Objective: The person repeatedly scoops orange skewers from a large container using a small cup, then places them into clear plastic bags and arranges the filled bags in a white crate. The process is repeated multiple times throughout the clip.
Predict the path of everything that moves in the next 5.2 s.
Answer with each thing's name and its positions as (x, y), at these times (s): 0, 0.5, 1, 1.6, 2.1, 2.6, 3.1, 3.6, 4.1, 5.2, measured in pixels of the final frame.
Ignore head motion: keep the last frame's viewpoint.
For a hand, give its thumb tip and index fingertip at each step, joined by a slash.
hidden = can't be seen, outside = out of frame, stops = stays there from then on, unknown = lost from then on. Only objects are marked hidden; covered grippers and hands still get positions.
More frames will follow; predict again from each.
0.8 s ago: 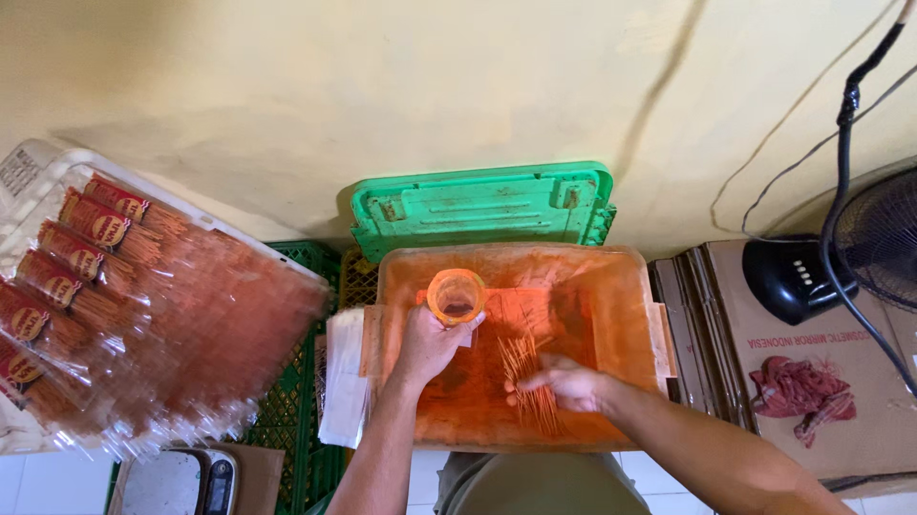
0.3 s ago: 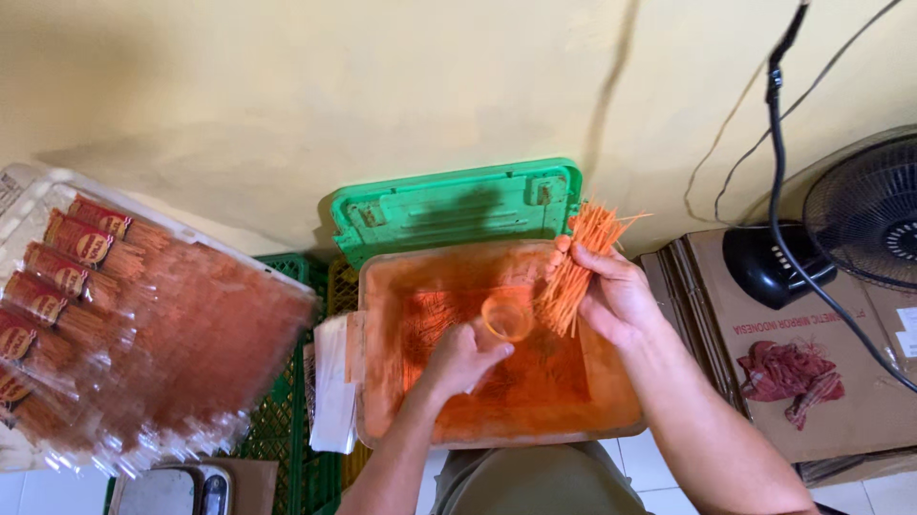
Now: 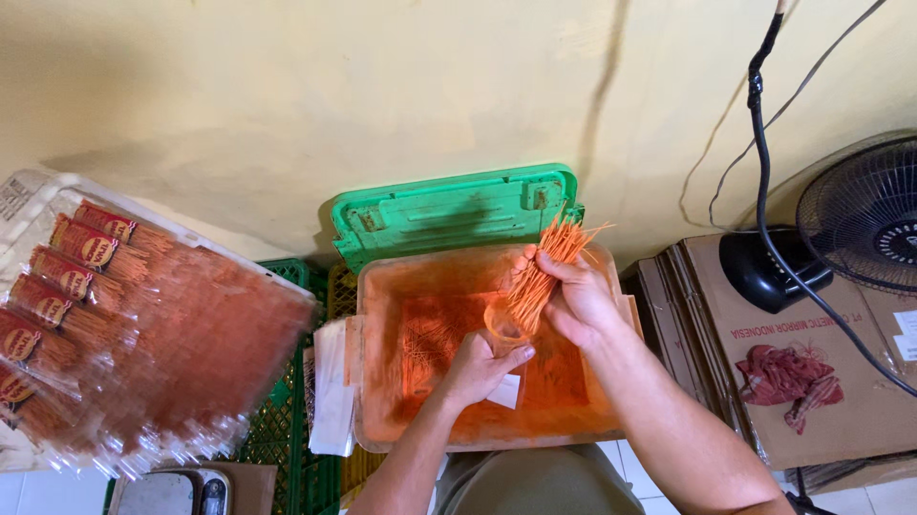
orange plastic funnel cup: (507, 325) (507, 323) (515, 316) (512, 309) (485, 286) (501, 239) (579, 206) hidden hidden hidden
bundle of orange snack sticks: (545, 272) (545, 270) (518, 298) (513, 310) (490, 298) (506, 318) (512, 321) (512, 306) (505, 296) (483, 292)
clear plastic bag: (503, 378) (497, 384) (499, 358) hidden hidden (506, 312) (515, 312) (509, 299) (501, 288) (469, 279)
left hand: (534, 351)/(530, 352) (529, 349)/(527, 345) (525, 337)/(520, 322) (531, 323)/(525, 296) (525, 306)/(514, 282) (520, 322)/(513, 294) (525, 330)/(513, 320) (515, 286)/(500, 254) (516, 286)/(507, 245) (498, 302)/(493, 287)
right hand: (543, 249)/(535, 244) (536, 264)/(538, 247) (512, 323)/(502, 274) (630, 229)/(591, 217) (546, 280)/(542, 271) (528, 313)/(523, 283) (560, 222)/(558, 172) (485, 345)/(481, 294) (485, 361)/(481, 290) (488, 362)/(477, 294)

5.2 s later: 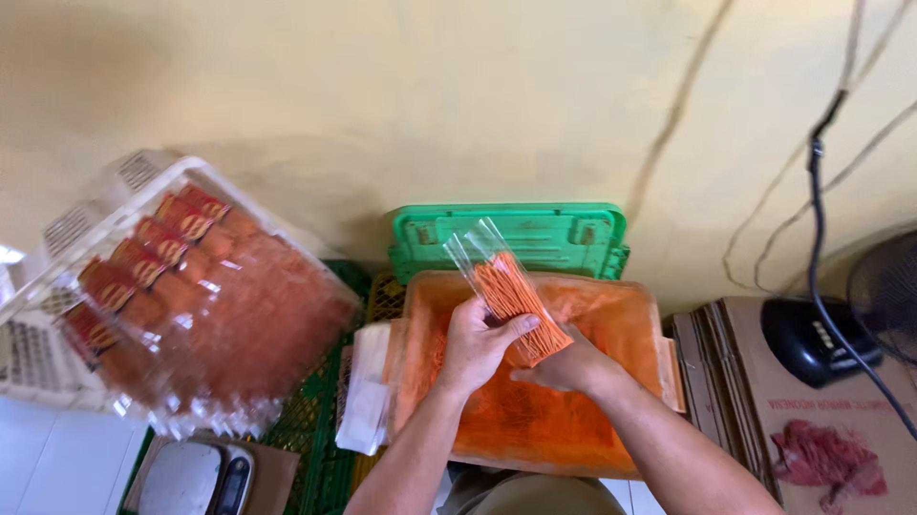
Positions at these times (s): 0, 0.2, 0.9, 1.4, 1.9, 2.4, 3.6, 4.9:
orange plastic funnel cup: hidden hidden (253, 355) (273, 316) (381, 355) (485, 393) (485, 393) hidden
bundle of orange snack sticks: (520, 306) (483, 304) (146, 344) hidden hidden hidden hidden hidden
clear plastic bag: (509, 292) (471, 290) (154, 352) hidden hidden hidden hidden hidden
green container lid: (509, 245) (509, 245) (509, 245) (509, 245) (509, 245) (509, 245) (545, 296) (529, 352)
left hand: (533, 318)/(530, 303) (484, 310)/(487, 298) (143, 331)/(141, 296) (188, 280)/(148, 262) (281, 298)/(247, 266) (405, 279)/(384, 252) (382, 312)/(373, 298) (394, 331)/(389, 331)
right hand: (513, 376)/(510, 310) (491, 368)/(481, 301) (250, 384)/(235, 349) (259, 346)/(249, 301) (451, 346)/(457, 294) (602, 299)/(614, 275) (710, 336)/(733, 345) (660, 359)/(683, 355)

